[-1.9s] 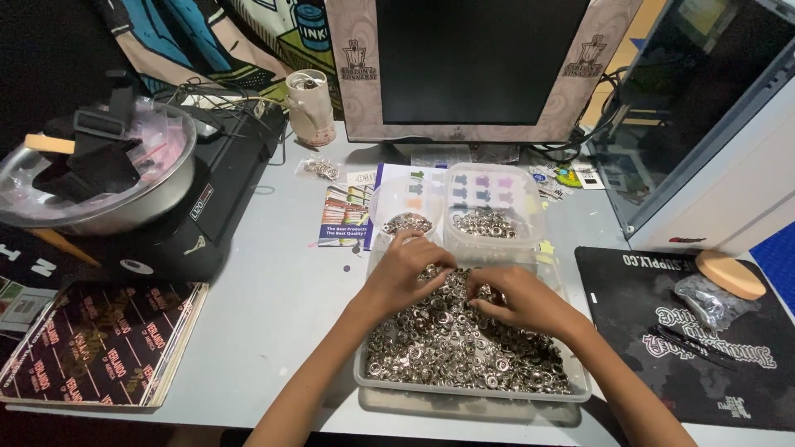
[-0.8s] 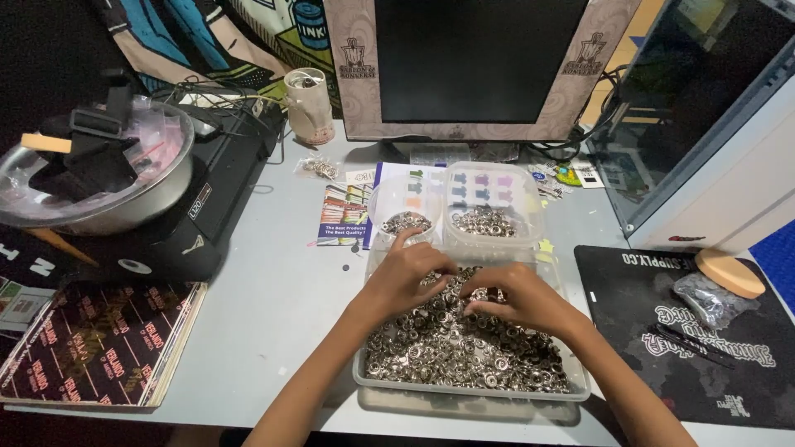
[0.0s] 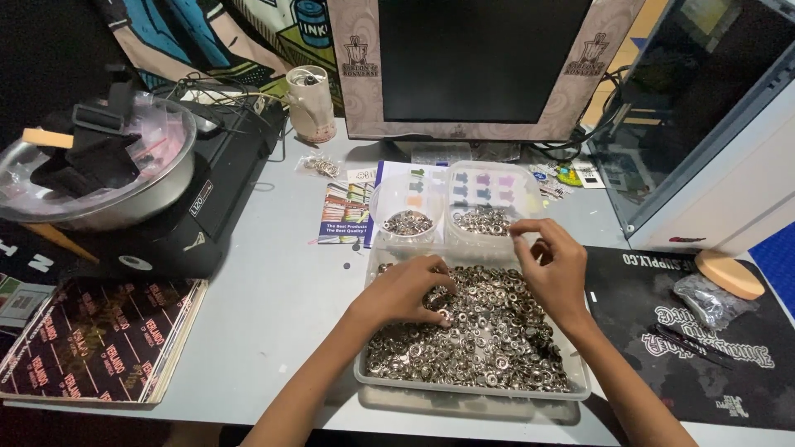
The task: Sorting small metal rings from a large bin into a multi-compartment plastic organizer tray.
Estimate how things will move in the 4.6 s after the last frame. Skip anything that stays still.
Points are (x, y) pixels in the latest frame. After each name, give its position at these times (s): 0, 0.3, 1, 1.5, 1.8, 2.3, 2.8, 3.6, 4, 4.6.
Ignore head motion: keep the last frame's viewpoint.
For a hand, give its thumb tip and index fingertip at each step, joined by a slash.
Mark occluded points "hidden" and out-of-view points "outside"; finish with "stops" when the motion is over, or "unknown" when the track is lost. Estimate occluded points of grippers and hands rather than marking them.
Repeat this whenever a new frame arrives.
clear square plastic container with metal rings: (492, 205) (492, 205) (492, 205) (492, 205) (492, 205) (492, 205) (496, 204) (502, 197) (503, 200) (510, 193)
left hand: (442, 326)/(449, 293) (436, 325)/(450, 295) (444, 291)/(451, 278) (457, 294)/(464, 282) (451, 268)/(454, 261) (409, 231)/(416, 219) (420, 237)/(426, 221) (430, 236)/(436, 219) (442, 237)/(452, 226) (485, 228)/(498, 227)
right hand: (515, 241)/(507, 231) (494, 260)/(486, 249) (478, 280)/(473, 270) (471, 297)/(460, 289) (484, 266)/(483, 246) (554, 227)/(539, 224) (540, 225)/(538, 212) (561, 227)/(557, 196) stops

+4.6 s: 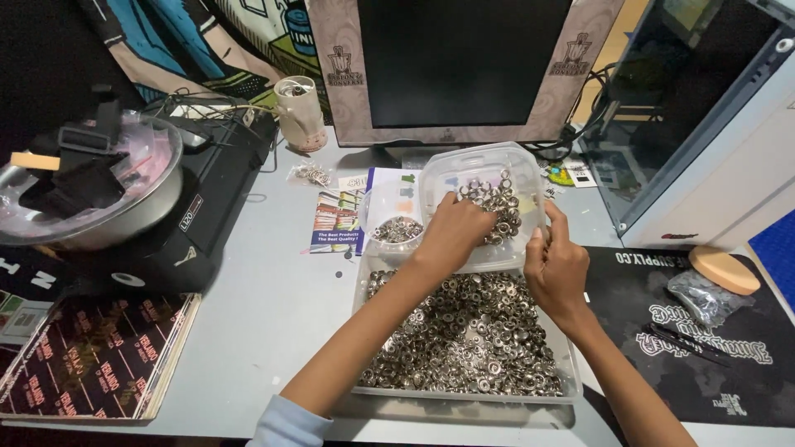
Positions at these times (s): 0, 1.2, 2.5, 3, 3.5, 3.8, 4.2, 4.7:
clear square plastic container with metal rings: (486, 201) (461, 208) stops
left hand: (473, 233)/(485, 231) (388, 218)/(396, 216) unknown
right hand: (541, 233)/(538, 204) (582, 221)/(562, 194) (498, 236)/(501, 208) (492, 255)/(485, 238) (488, 257)/(481, 238) (451, 307)/(442, 298) (465, 288)/(450, 278) (481, 309)/(472, 288)

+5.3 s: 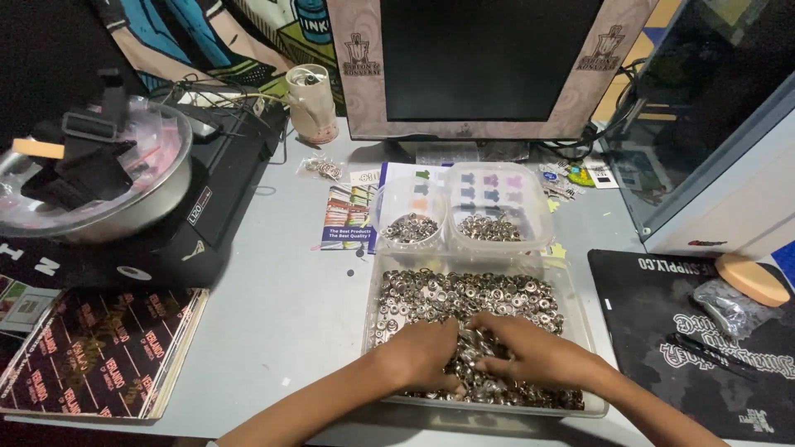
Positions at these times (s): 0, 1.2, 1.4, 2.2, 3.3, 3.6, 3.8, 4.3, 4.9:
left hand: (458, 390)/(449, 338) (465, 280)/(456, 280) (463, 279)/(457, 277) (468, 285)/(462, 270) (466, 269)/(463, 266) (465, 271)/(462, 267) (465, 265)/(464, 266) (466, 274)/(460, 273) (460, 266)/(455, 259)
right hand: (477, 368)/(467, 333) (475, 288)/(464, 274) (474, 287)/(466, 277) (477, 282)/(470, 269) (481, 270)/(472, 256) (481, 272)/(470, 259) (482, 274)/(471, 264) (483, 271)/(481, 266) (477, 283)/(467, 269)

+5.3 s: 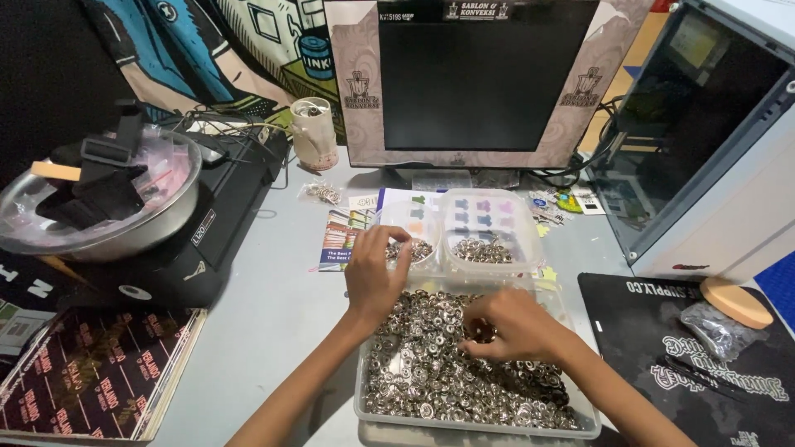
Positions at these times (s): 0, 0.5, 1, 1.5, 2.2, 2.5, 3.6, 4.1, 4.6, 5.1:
left hand: (407, 246)/(406, 242) (457, 299)/(460, 291) (453, 300)/(454, 296) (454, 317)/(450, 307) (432, 316)/(447, 312) (439, 325)/(442, 318) (449, 319)/(452, 305) (451, 306)/(449, 302) (447, 322)/(455, 304) (442, 343)/(443, 318)
right hand: (463, 345)/(464, 335) (464, 314)/(456, 302) (472, 300)/(463, 293) (486, 283)/(472, 272) (453, 359)/(443, 344) (469, 398)/(455, 367) (464, 307)/(463, 305) (466, 303)/(458, 298) (490, 274)/(483, 259) (464, 308)/(464, 306)

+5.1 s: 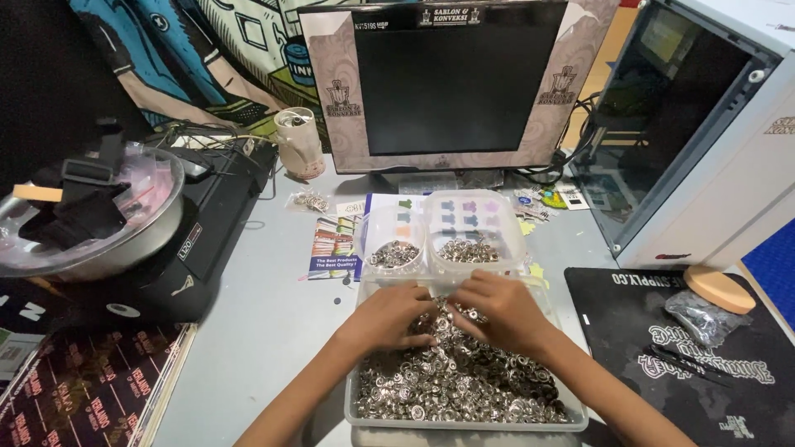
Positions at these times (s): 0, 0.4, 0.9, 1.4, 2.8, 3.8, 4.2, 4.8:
left hand: (430, 343)/(430, 319) (419, 331)/(423, 319) (426, 324)/(429, 317) (416, 324)/(433, 309) (442, 310)/(441, 296) (431, 310)/(438, 295) stops
right hand: (449, 308)/(449, 306) (461, 340)/(456, 324) (445, 362)/(439, 355) (445, 335)/(440, 331) (452, 306)/(441, 300) (451, 307)/(445, 304) (451, 312)/(446, 302) (452, 307)/(447, 297)

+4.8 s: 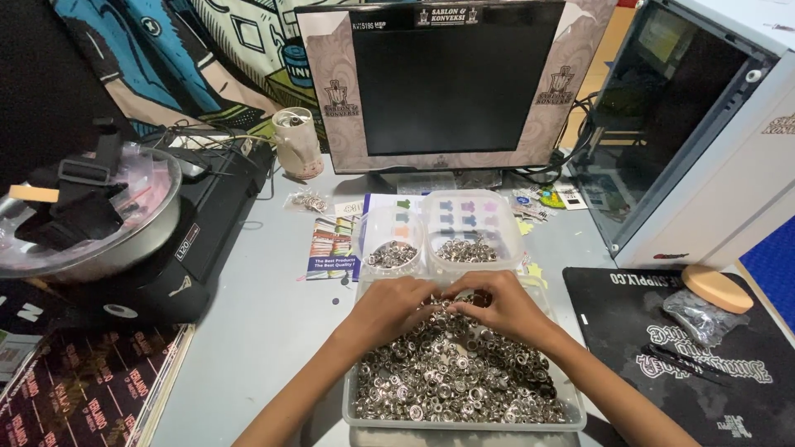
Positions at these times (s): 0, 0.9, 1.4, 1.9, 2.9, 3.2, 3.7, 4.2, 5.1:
left hand: (429, 312)/(436, 290) (420, 302)/(426, 298) (438, 303)/(437, 296) (423, 333)/(428, 314) (432, 335)/(432, 320) (437, 324)/(435, 316) (433, 320)/(435, 307) (440, 303)/(440, 298) (420, 326)/(425, 316)
right hand: (450, 307)/(445, 297) (452, 325)/(448, 316) (456, 302)/(452, 294) (479, 268)/(473, 249) (459, 330)/(437, 319) (458, 326)/(429, 302) (450, 324)/(430, 315) (449, 303)/(442, 298) (439, 341)/(438, 327)

